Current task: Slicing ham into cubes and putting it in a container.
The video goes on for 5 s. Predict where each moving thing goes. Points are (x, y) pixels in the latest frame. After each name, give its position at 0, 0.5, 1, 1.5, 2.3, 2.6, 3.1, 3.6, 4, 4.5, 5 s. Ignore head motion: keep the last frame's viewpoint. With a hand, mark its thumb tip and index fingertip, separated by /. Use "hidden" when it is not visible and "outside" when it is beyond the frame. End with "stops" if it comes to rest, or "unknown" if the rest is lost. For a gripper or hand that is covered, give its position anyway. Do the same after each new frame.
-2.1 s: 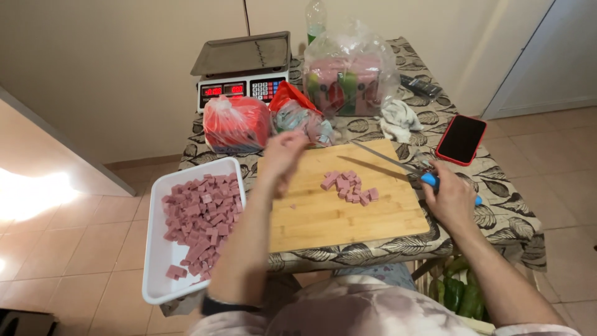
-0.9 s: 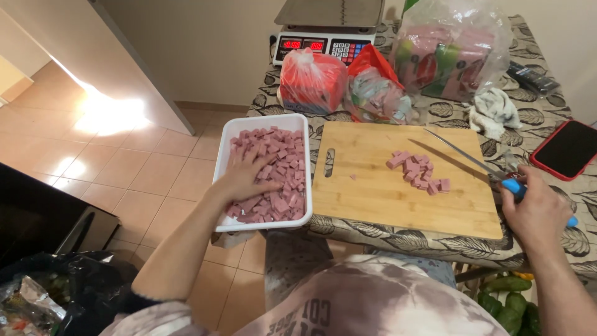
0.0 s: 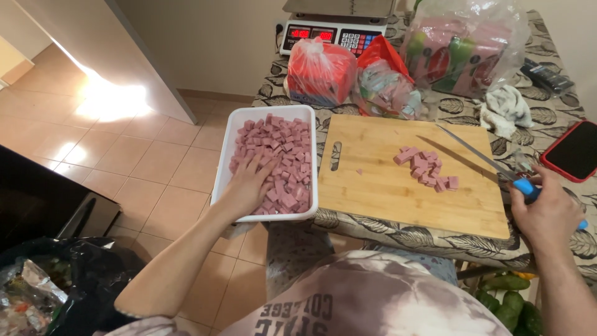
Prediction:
left hand: (269, 184)/(275, 159) (280, 191)/(292, 187) (275, 173)/(276, 166) (270, 203)/(288, 186) (289, 203)/(294, 202) (284, 168)/(272, 167) (305, 214)/(302, 152) (277, 185)/(294, 149) (253, 211)/(275, 166) (234, 218)/(269, 156) (242, 216)/(268, 170)

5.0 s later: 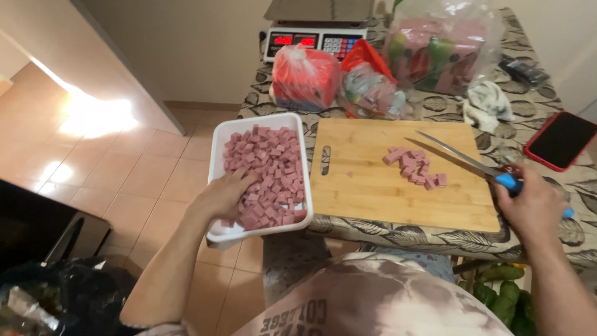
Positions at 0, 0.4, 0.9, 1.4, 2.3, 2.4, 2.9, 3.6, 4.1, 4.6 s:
left hand: (234, 226)/(257, 177) (243, 194)/(259, 163) (254, 177)/(265, 157) (233, 207)/(236, 172) (247, 218)/(246, 201) (247, 213)/(244, 192) (241, 211)/(244, 206) (239, 199)/(235, 199) (245, 216)/(241, 207) (239, 214)/(239, 209)

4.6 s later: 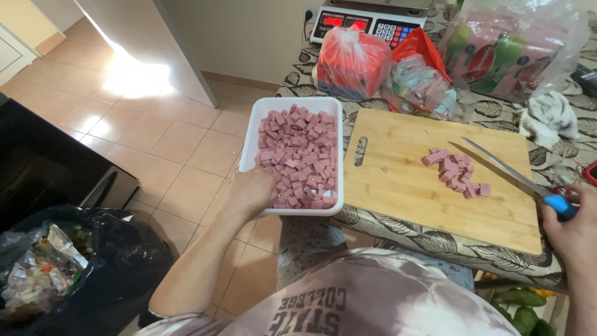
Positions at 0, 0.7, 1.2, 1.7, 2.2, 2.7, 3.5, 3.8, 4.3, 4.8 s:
blue-handled knife: (540, 190) (541, 190) (542, 190) (542, 190) (543, 191) (543, 192) (544, 192) (546, 191) (545, 196) (491, 221)
oblong piece of ham: hidden hidden hidden hidden hidden hidden hidden (280, 142) (383, 165) (419, 168)
left hand: (270, 190)/(270, 185) (282, 184)/(267, 173) (271, 177)/(276, 165) (262, 201)/(267, 187) (263, 189)/(264, 180) (275, 159)/(270, 148) (281, 149)/(283, 143) (281, 144)/(285, 139) (388, 171)/(388, 166) (387, 159)/(386, 147)
right hand: (545, 205)/(566, 196) (546, 205)/(568, 195) (546, 204)/(568, 195) (548, 206)/(568, 195) (549, 207)/(569, 196) (548, 206)/(568, 197) (548, 206)/(568, 199) (549, 205)/(571, 196) (550, 223)/(561, 200) (500, 250)/(483, 203)

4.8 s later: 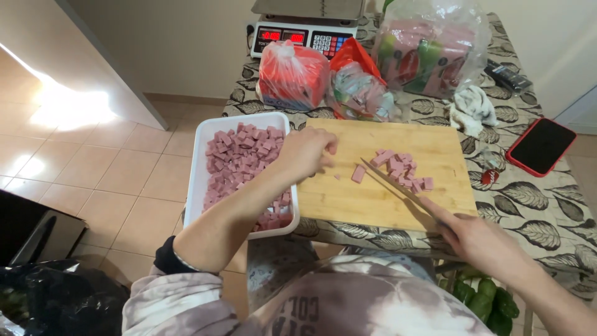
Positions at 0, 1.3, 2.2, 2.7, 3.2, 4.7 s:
blue-handled knife: (429, 207) (435, 204) (422, 195) (426, 190) (432, 190) (426, 200)
large heap of ham cubes: (244, 170) (242, 178) (240, 180) (246, 180) (247, 176) (254, 179)
left hand: (332, 163)/(329, 151) (255, 169)/(246, 139) (241, 183)/(239, 154) (264, 149)/(278, 139) (254, 158)/(256, 150) (252, 140)/(250, 141)
right hand: (441, 232)/(421, 192) (451, 225)/(438, 198) (431, 212)/(418, 178) (437, 210)/(426, 175) (443, 211)/(432, 177) (436, 213)/(421, 173)

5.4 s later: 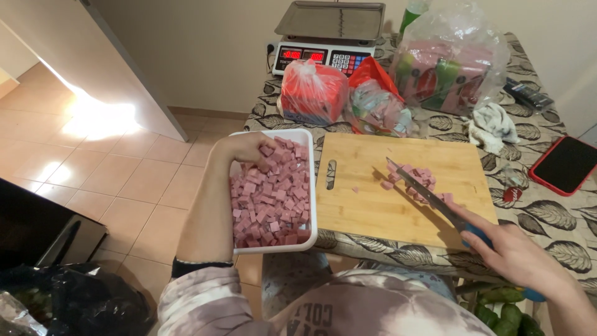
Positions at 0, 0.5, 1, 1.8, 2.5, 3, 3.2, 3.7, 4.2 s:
blue-handled knife: (457, 222) (457, 217) (464, 220) (463, 221) (481, 231) (494, 230) (511, 223) (509, 249) (506, 225)
small pile of ham cubes: (417, 182) (417, 182) (417, 182) (417, 182) (417, 182) (428, 190) (426, 189) (428, 194) (442, 197)
left hand: (265, 175)/(279, 163) (256, 188)/(274, 152) (249, 161)/(258, 151) (269, 155)/(277, 145) (336, 160)/(338, 142) (404, 191)/(420, 181) (419, 189)/(412, 155) (428, 219)/(439, 176) (454, 208)/(456, 196)
right hand: (459, 235)/(448, 196) (464, 235)/(456, 199) (473, 237)/(462, 201) (467, 237)/(460, 201) (482, 248)/(475, 210) (495, 243)/(492, 213) (513, 238)/(516, 208) (512, 263)/(516, 237) (519, 238)/(511, 217)

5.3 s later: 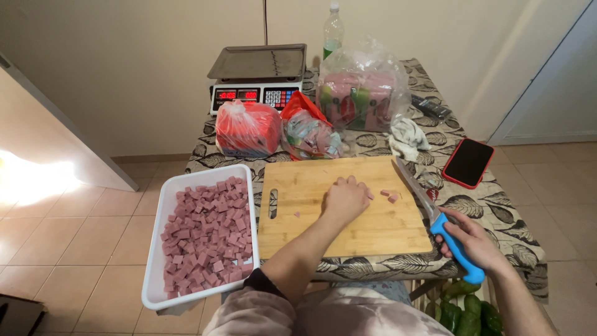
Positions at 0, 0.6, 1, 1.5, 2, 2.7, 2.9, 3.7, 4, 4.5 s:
small pile of ham cubes: (353, 194) (302, 159) (213, 194) hidden hidden hidden hidden hidden hidden hidden
leftover ham cubes: hidden (349, 195) (349, 195) (349, 195) (349, 195) (374, 196) (378, 209) (350, 216) (345, 211) (338, 197)
left hand: (365, 197)/(358, 190) (312, 137)/(316, 147) (229, 184)/(210, 178) (230, 257)/(224, 217) (254, 186)/(246, 169) (384, 200)/(385, 187) (393, 225)/(402, 205) (358, 228)/(355, 212) (353, 218)/(354, 209) (353, 197)/(347, 196)

